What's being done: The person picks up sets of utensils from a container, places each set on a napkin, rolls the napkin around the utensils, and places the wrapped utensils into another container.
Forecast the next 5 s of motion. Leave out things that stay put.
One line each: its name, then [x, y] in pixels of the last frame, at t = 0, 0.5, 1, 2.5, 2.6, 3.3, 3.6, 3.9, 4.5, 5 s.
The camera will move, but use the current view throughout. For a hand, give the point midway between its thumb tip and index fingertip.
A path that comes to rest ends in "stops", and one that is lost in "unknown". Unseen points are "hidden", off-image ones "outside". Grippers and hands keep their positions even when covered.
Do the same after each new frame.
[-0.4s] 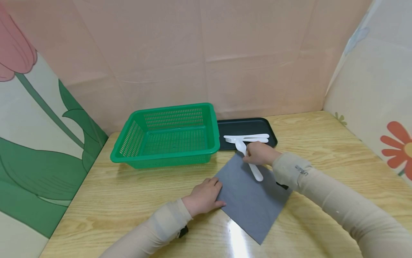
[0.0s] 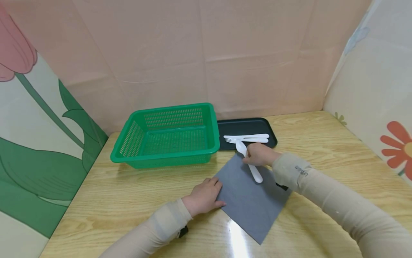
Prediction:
white plastic spoon: [248, 162] [247, 164] [247, 166] [241, 171] stops
right hand: [256, 162] [254, 164] [252, 166] [247, 171] [247, 171] stops

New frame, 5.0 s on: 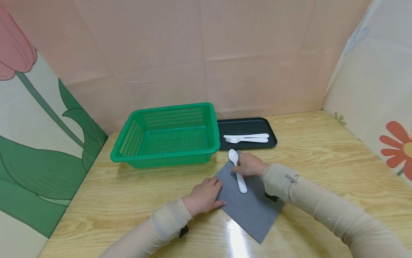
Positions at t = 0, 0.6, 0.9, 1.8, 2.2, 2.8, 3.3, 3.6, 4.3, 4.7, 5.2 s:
right hand: [244, 173] [244, 173] [245, 173] [244, 173] [245, 171] [246, 170] [249, 167] [250, 163] [253, 157] [256, 153] [258, 151]

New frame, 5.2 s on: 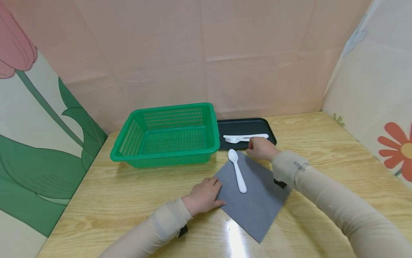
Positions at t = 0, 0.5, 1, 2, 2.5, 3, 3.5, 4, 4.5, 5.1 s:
right hand: [257, 151] [259, 148] [260, 145] [261, 140] stops

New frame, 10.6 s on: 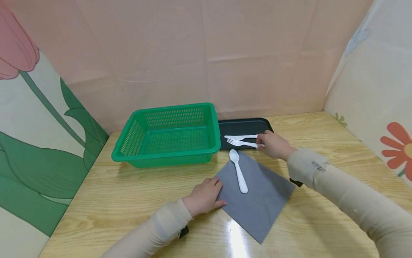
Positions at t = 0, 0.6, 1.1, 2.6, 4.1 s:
white plastic fork: [248, 144] [248, 146] [249, 147] [249, 151] [250, 158]
right hand: [266, 147] [266, 149] [267, 151] [265, 158] [263, 164]

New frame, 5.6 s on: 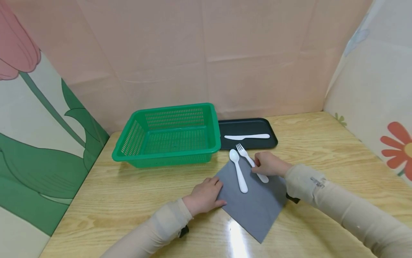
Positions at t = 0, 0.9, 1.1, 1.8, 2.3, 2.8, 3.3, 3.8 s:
white plastic fork: [252, 163] [250, 166] [250, 167] [249, 170] stops
right hand: [263, 168] [260, 173] [259, 174] [258, 177] stops

